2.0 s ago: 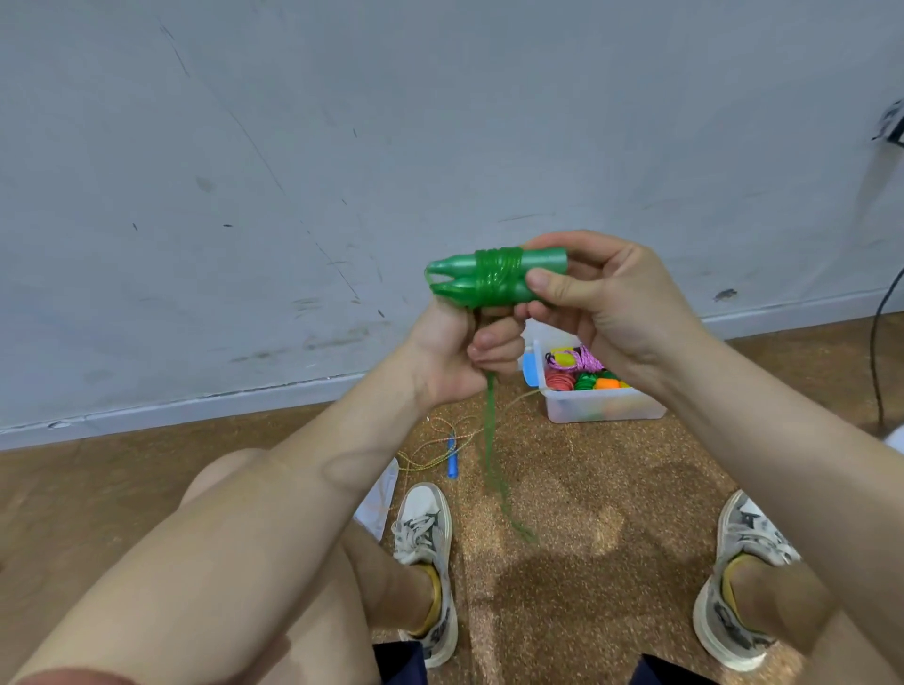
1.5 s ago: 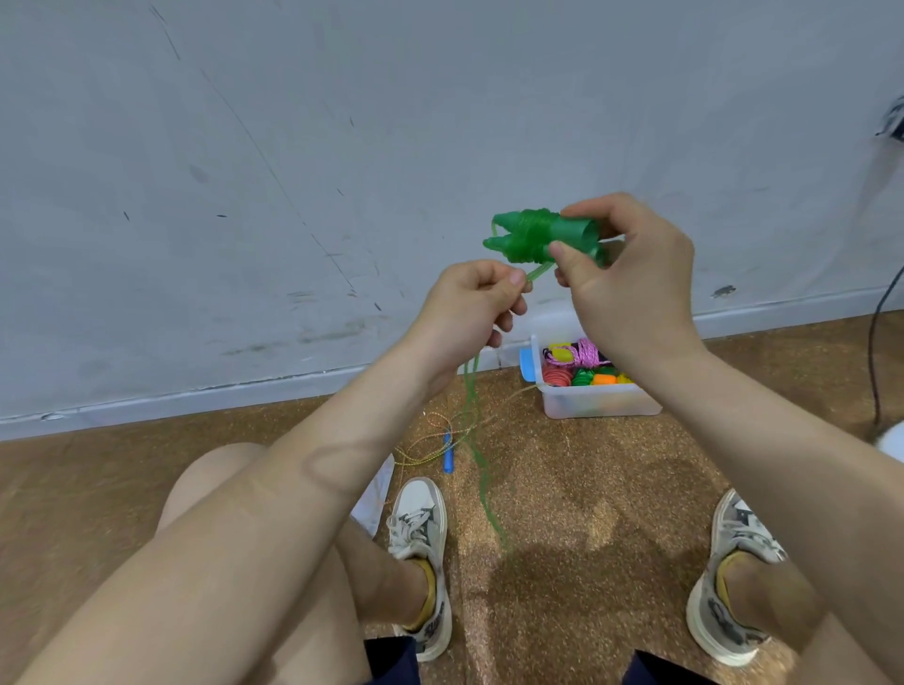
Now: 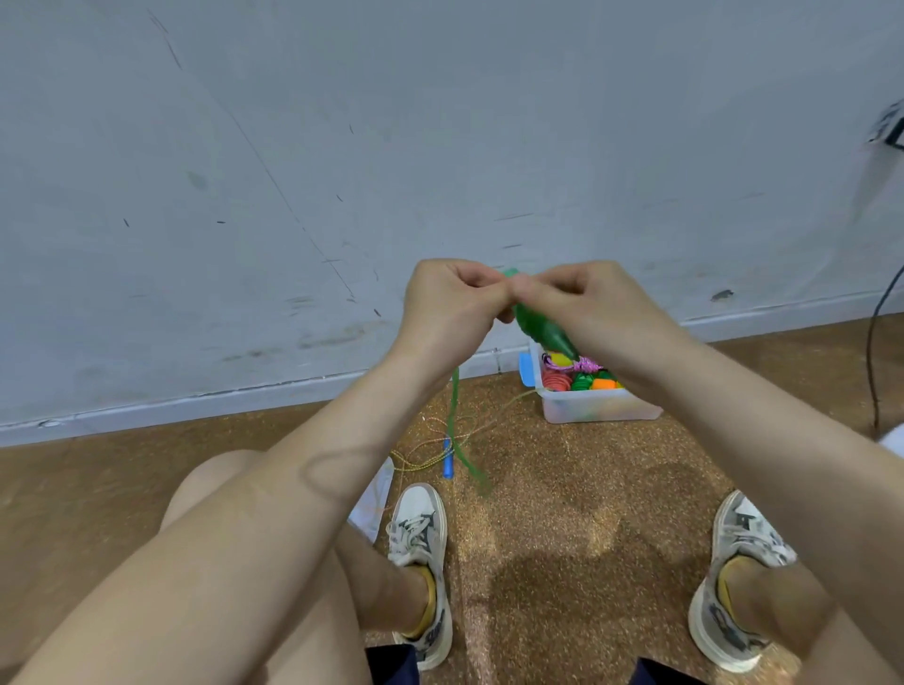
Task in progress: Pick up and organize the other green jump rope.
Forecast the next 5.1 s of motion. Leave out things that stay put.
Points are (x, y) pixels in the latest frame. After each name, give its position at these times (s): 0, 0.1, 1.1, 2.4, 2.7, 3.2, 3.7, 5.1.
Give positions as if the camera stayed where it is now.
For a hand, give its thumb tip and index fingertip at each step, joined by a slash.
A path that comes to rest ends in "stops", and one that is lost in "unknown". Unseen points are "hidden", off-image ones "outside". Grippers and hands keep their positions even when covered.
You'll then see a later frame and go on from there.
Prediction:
green jump rope: (537, 319) (534, 303) (535, 270) (541, 278) (540, 270) (527, 278) (554, 259) (549, 255)
left hand: (524, 280)/(516, 300) (517, 275)/(517, 292) (511, 246)/(512, 262) (507, 277)/(505, 282) (503, 261)/(500, 265) (524, 243)/(521, 268) (516, 251)/(512, 264) (514, 260)/(506, 249)
right hand: (512, 287)/(515, 312) (510, 322)/(507, 296) (549, 257)/(514, 255) (539, 284)/(519, 287) (550, 272)/(521, 280) (509, 298)/(514, 271) (543, 275)/(555, 270) (543, 265)/(539, 248)

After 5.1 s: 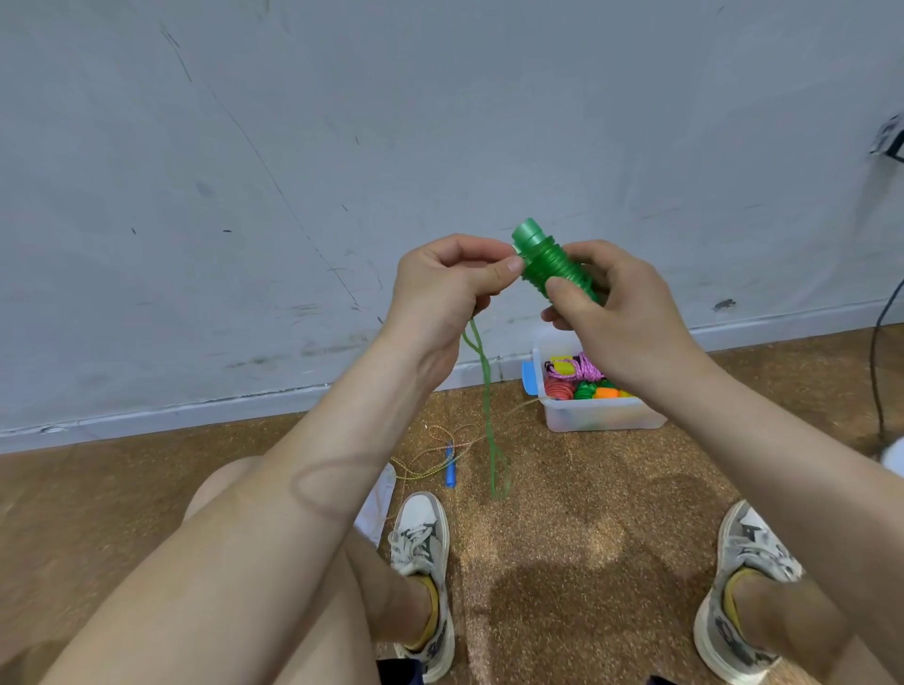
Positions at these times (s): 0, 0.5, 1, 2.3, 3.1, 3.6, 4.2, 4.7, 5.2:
green jump rope: (554, 267) (557, 275) (570, 261) (544, 272) (531, 283) (540, 289) (544, 274) (545, 272) (561, 279)
left hand: (519, 271)/(512, 261) (527, 266)/(512, 271) (525, 258)/(539, 261) (518, 247)/(504, 284) (527, 249)/(505, 290) (546, 270)/(528, 318) (529, 250)/(504, 304) (529, 264)/(525, 286) (539, 278)/(537, 281)
right hand: (548, 277)/(545, 260) (570, 270)/(537, 270) (562, 248)/(578, 243) (553, 253)/(533, 280) (518, 281)/(510, 302) (544, 268)/(518, 321) (530, 296)/(555, 302) (547, 281)/(518, 300) (565, 245)/(523, 267)

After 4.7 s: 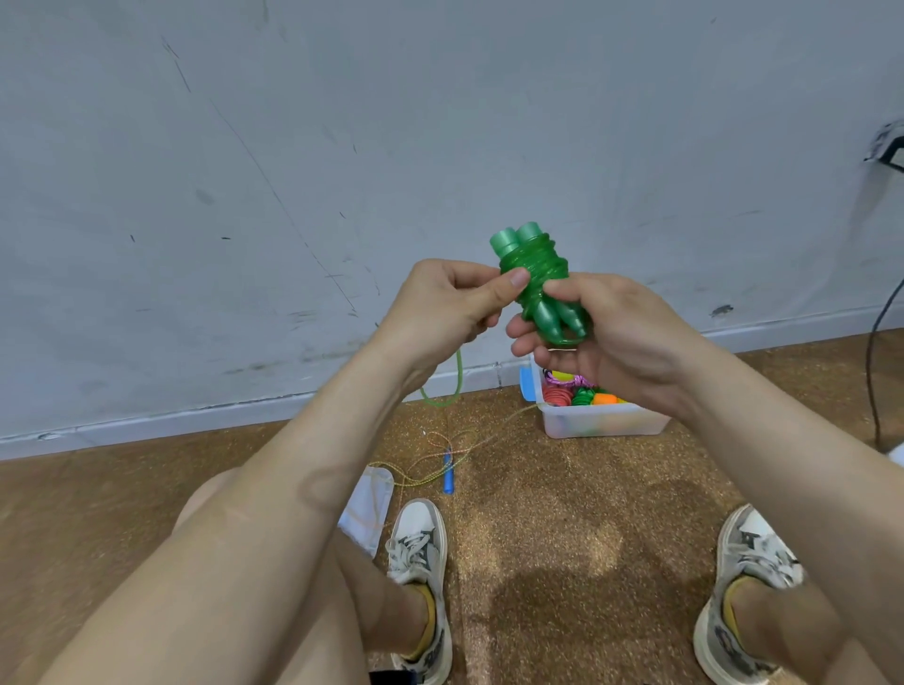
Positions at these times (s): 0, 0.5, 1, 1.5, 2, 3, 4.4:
green jump rope: (538, 280) (553, 287) (525, 286) (539, 321) (533, 337) (541, 322) (563, 310)
left hand: (523, 271)/(519, 294) (532, 286)/(530, 289) (544, 270)/(519, 280) (534, 329)/(525, 294) (527, 318)/(510, 321) (549, 309)/(522, 310) (525, 319)/(529, 299)
right hand: (541, 288)/(512, 307) (557, 253)/(516, 275) (540, 261)/(510, 273) (526, 305)/(518, 304) (514, 360)/(509, 313) (528, 282)/(527, 276) (534, 324)/(562, 283)

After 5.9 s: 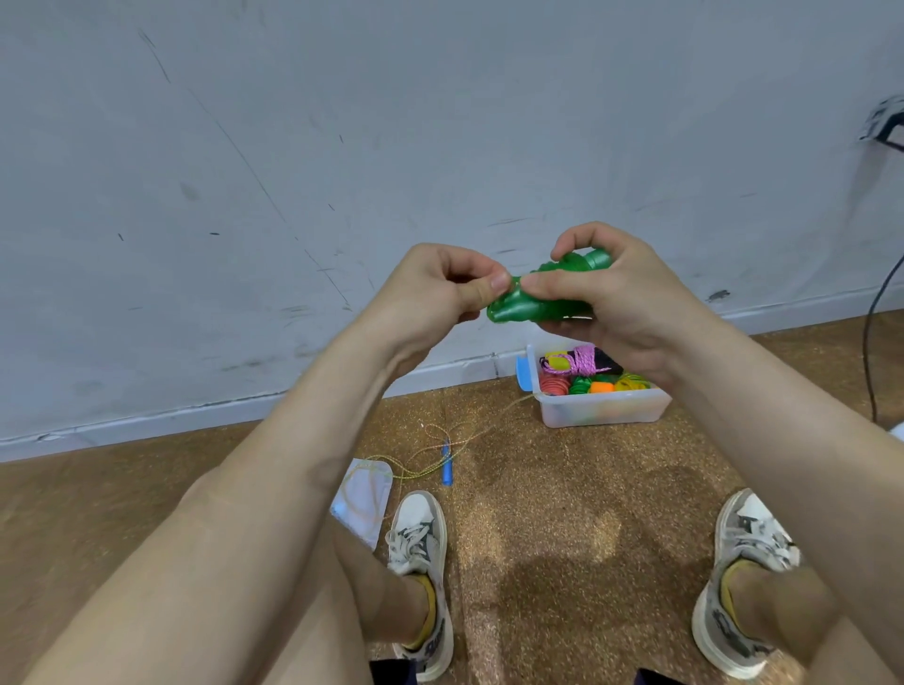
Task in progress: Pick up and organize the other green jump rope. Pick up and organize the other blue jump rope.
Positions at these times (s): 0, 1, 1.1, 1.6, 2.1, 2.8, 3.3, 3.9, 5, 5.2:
green jump rope: (548, 290) (572, 269) (570, 273) (565, 279) (543, 293) (627, 304) (585, 354) (569, 379) (571, 386) (571, 386)
blue-handled jump rope with yellowish cord: (445, 463) (445, 463) (445, 463) (445, 463) (445, 463) (445, 463) (445, 463) (445, 463) (498, 321) (439, 343)
left hand: (504, 284)/(511, 287) (519, 275)/(514, 249) (520, 278)/(505, 248) (522, 311)/(532, 296) (508, 311)/(511, 294) (595, 283)/(593, 291) (572, 351)/(556, 353) (533, 372)/(529, 371) (471, 254)/(491, 252) (480, 215)/(498, 199)
right hand: (518, 286)/(552, 257) (555, 245)/(588, 238) (557, 245)/(588, 249) (545, 263)/(596, 244) (561, 274)/(548, 271) (633, 324)/(633, 313) (593, 365)/(607, 352) (584, 381)/(573, 368) (493, 343)/(508, 260) (449, 388)/(438, 351)

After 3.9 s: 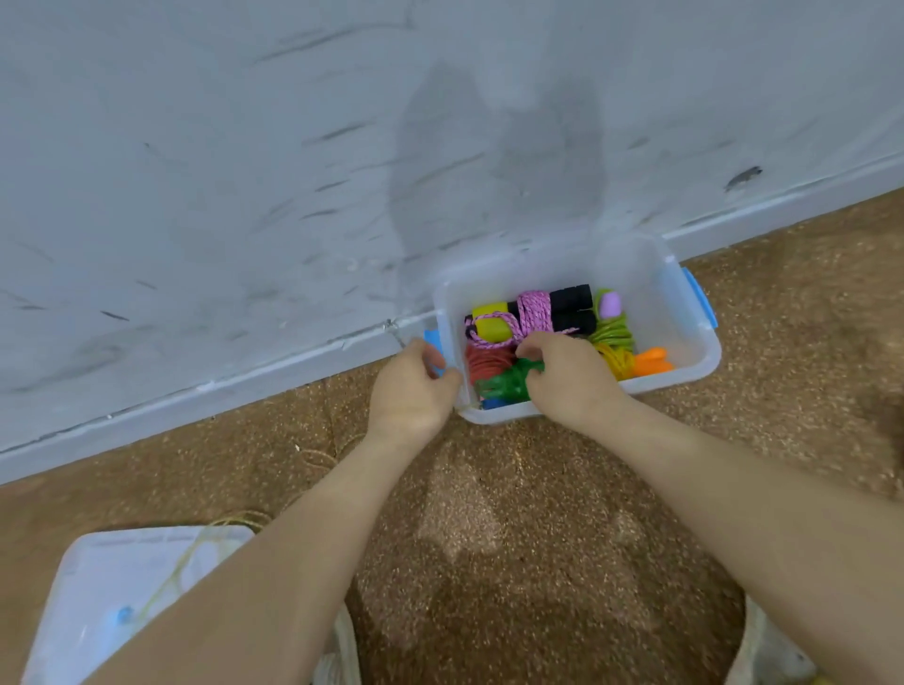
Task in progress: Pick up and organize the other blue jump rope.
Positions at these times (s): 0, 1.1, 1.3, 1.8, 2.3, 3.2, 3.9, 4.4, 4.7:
green jump rope: (514, 380) (513, 584) stops
blue-handled jump rope with yellowish cord: (226, 534) (169, 537) outside (153, 558) outside (216, 657) outside hidden outside

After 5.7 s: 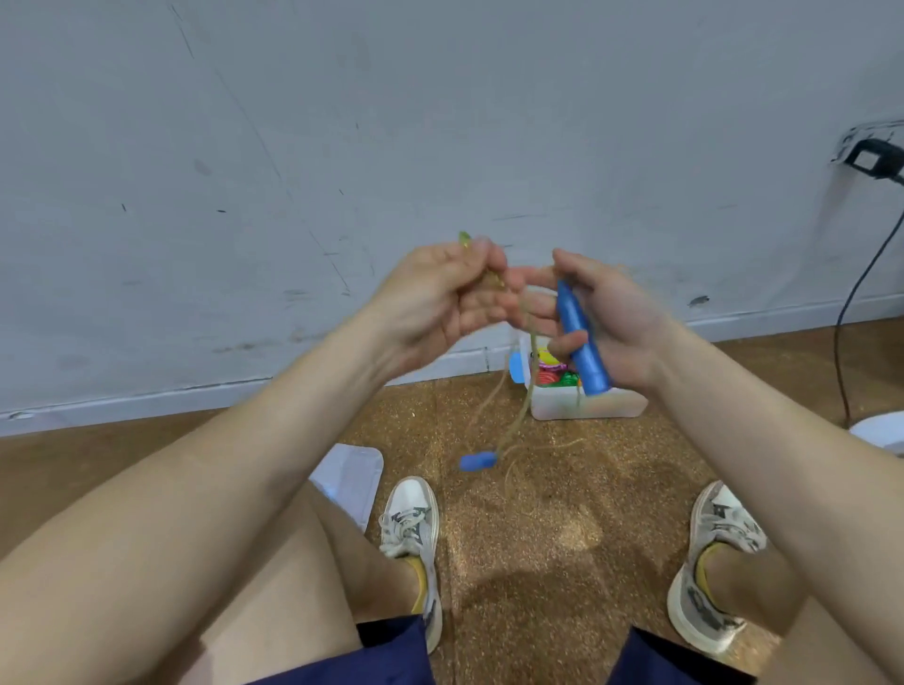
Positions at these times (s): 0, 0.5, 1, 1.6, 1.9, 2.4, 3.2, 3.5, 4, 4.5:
blue-handled jump rope with yellowish cord: (576, 339) (573, 392) (566, 368) (534, 302) (529, 307) (516, 303) (543, 266) (538, 273) (525, 298) (516, 337)
left hand: (488, 246)/(509, 268) (304, 204)/(328, 196) (501, 263)/(516, 268) (490, 287)/(510, 261) (485, 274)/(502, 265) (474, 250)/(499, 241) (504, 296)/(514, 300) (512, 310)/(523, 307) (531, 315)/(522, 326) (542, 292)/(507, 317)
right hand: (543, 257)/(503, 283) (516, 353)/(507, 364) (508, 375)/(496, 360) (530, 315)/(523, 338) (514, 323)/(534, 349) (521, 271)/(484, 325) (514, 281)/(533, 284) (535, 309)/(537, 307) (516, 322)/(542, 318) (515, 358)/(526, 357)

